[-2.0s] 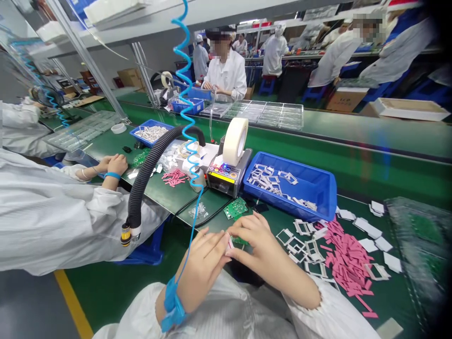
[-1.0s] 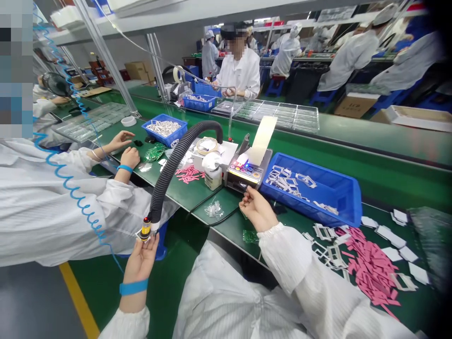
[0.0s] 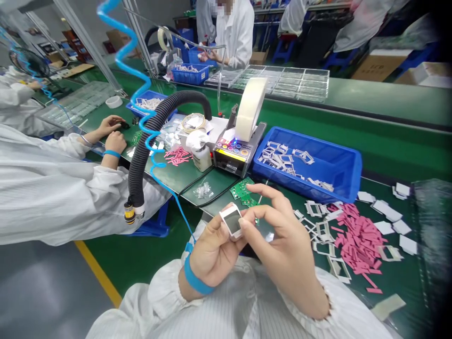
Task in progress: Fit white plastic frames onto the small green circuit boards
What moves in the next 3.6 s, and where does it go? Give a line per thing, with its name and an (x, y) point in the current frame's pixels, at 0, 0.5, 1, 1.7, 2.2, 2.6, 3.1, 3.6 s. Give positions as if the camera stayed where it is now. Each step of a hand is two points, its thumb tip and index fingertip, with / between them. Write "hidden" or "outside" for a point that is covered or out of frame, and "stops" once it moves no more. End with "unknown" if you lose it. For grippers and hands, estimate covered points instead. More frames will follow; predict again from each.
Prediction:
white-framed display module: (232, 221) (233, 220) (231, 217) (216, 223) (221, 218) hidden hidden hidden
small green circuit board: hidden hidden hidden hidden hidden (248, 220) (251, 231) (249, 236)
left hand: (232, 223)/(232, 208) (232, 223)/(231, 206) (227, 221)/(229, 205) (214, 221)/(220, 216) (225, 225)/(221, 203) (256, 241)/(236, 186) (254, 253)/(205, 181) (261, 257)/(259, 225)
right hand: (245, 217)/(244, 227) (245, 212)/(244, 221) (249, 211)/(246, 203) (260, 202)/(260, 201) (252, 193)/(249, 185) (261, 242)/(251, 227) (265, 252)/(256, 234) (268, 257)/(255, 241)

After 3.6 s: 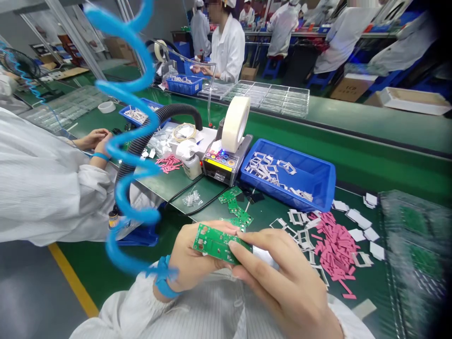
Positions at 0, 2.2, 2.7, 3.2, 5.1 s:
small green circuit board: (220, 245) (389, 174) (389, 174) (389, 174) hidden
white plastic frame: hidden hidden (279, 226) (221, 242) (187, 265)
right hand: (243, 264)/(232, 249) (287, 169)/(291, 167) (278, 228)/(277, 235) (263, 200)/(250, 194) (200, 264)/(197, 242)

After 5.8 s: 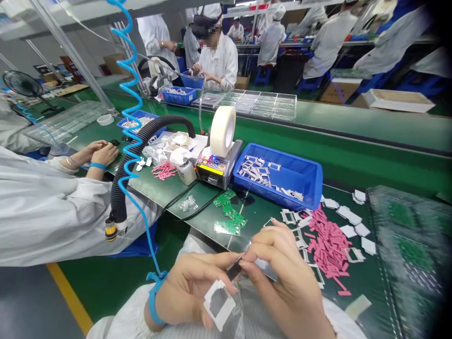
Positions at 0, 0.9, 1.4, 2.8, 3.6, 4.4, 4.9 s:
white plastic frame: (220, 304) (219, 293) (212, 234) (218, 279) (216, 251) (206, 246) (220, 247)
dark glass LCD panel: (237, 263) (235, 259) (224, 228) (235, 251) (229, 235) (229, 238) (225, 245)
left hand: (214, 323)/(236, 294) (216, 323)/(239, 285) (205, 228)/(222, 230) (213, 288)/(238, 273) (208, 245)/(230, 248) (197, 235)/(222, 240) (210, 240)/(234, 237)
right hand: (246, 255)/(246, 265) (243, 249)/(244, 260) (250, 244)/(250, 254) (243, 238)/(245, 245) (251, 248)/(252, 262) (237, 245)/(230, 225) (237, 250)/(235, 236)

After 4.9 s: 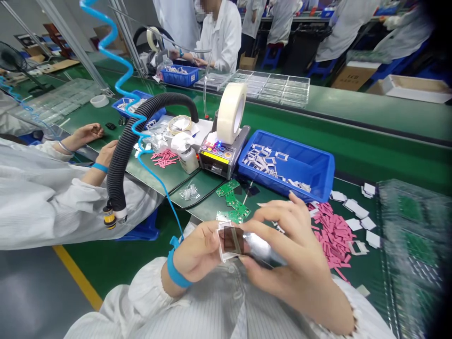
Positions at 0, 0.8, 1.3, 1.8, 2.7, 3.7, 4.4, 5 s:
white plastic frame: (227, 242) (232, 230) (238, 238) (237, 235) (227, 252) (219, 241) (245, 235) (237, 226)
dark glass LCD panel: (234, 240) (232, 230) (238, 238) (237, 235) (227, 252) (219, 242) (245, 235) hidden
white backlight plate: hidden hidden hidden hidden (244, 234) (239, 233) (266, 231) (238, 224)
left hand: (217, 235)/(243, 232) (224, 225)/(236, 217) (230, 228)/(242, 225) (227, 228)/(240, 223) (214, 250)/(234, 245) (209, 227)/(228, 233) (238, 240)/(250, 219) (233, 222)/(242, 219)
right hand: (247, 246)/(245, 232) (303, 228)/(305, 194) (317, 198)/(321, 196) unknown

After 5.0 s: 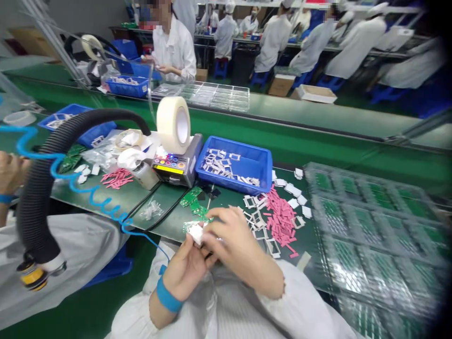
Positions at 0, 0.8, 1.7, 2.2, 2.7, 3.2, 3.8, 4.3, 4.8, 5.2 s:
white plastic frame: (196, 234) (198, 238) (188, 240) (181, 237) (177, 249) (84, 263) (111, 253) (156, 238) (160, 239) (147, 234)
dark glass LCD panel: hidden hidden hidden hidden hidden (84, 263) (111, 253) (156, 238) (160, 239) hidden
white backlight plate: (196, 233) (198, 237) (188, 239) (181, 236) hidden hidden hidden hidden hidden hidden
pink rubber strip: hidden (267, 214) (190, 252) (190, 241) (177, 251) hidden hidden hidden hidden hidden
left hand: (193, 231)/(202, 226) (189, 233)/(203, 225) (183, 237)/(195, 230) (171, 238)/(184, 221) (171, 260)/(185, 244) (77, 266)/(78, 249) (104, 257)/(102, 244) (155, 242)/(161, 226) (156, 241)/(163, 225) (153, 238)/(155, 231)
right hand: (208, 229)/(206, 230) (271, 212)/(274, 218) (199, 239)/(195, 249) (188, 245)/(187, 234) (176, 253)/(174, 248) (180, 179)/(184, 185) (155, 210)/(164, 216) (158, 244)/(161, 252) (167, 227)/(169, 235) (149, 282)/(142, 242)

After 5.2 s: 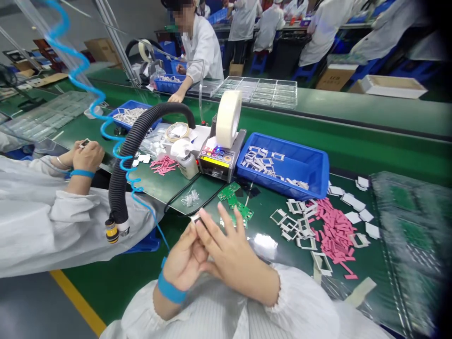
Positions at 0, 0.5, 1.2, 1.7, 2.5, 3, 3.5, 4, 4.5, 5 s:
white plastic frame: (196, 219) (216, 245) (212, 227) hidden hidden hidden hidden hidden hidden hidden
white backlight plate: hidden (216, 244) (212, 226) hidden hidden hidden hidden hidden hidden hidden
pink rubber strip: hidden (217, 257) (214, 233) hidden hidden hidden hidden hidden hidden hidden
small green circuit board: hidden hidden (241, 201) (230, 247) (244, 242) (322, 154) (341, 147) (381, 159) stops
white plastic frame: hidden hidden hidden hidden hidden hidden hidden (280, 149) (225, 232) (160, 235)
left hand: (200, 224)/(202, 218) (212, 240)/(221, 232) (208, 222)/(214, 218) (233, 243)/(242, 250) (234, 244)/(247, 234) (250, 213)/(249, 199) (214, 219)/(213, 214) (222, 223)/(226, 216) (225, 227)/(226, 220) (161, 232)/(164, 230)
right hand: (197, 263)/(193, 226) (222, 250)/(219, 252) (248, 207)/(246, 200) (253, 246)/(234, 242) (251, 229)/(243, 220) (315, 173)/(315, 176) (329, 139)/(326, 137) (278, 154)/(280, 156) (258, 210)/(249, 202) (254, 201)/(252, 197)

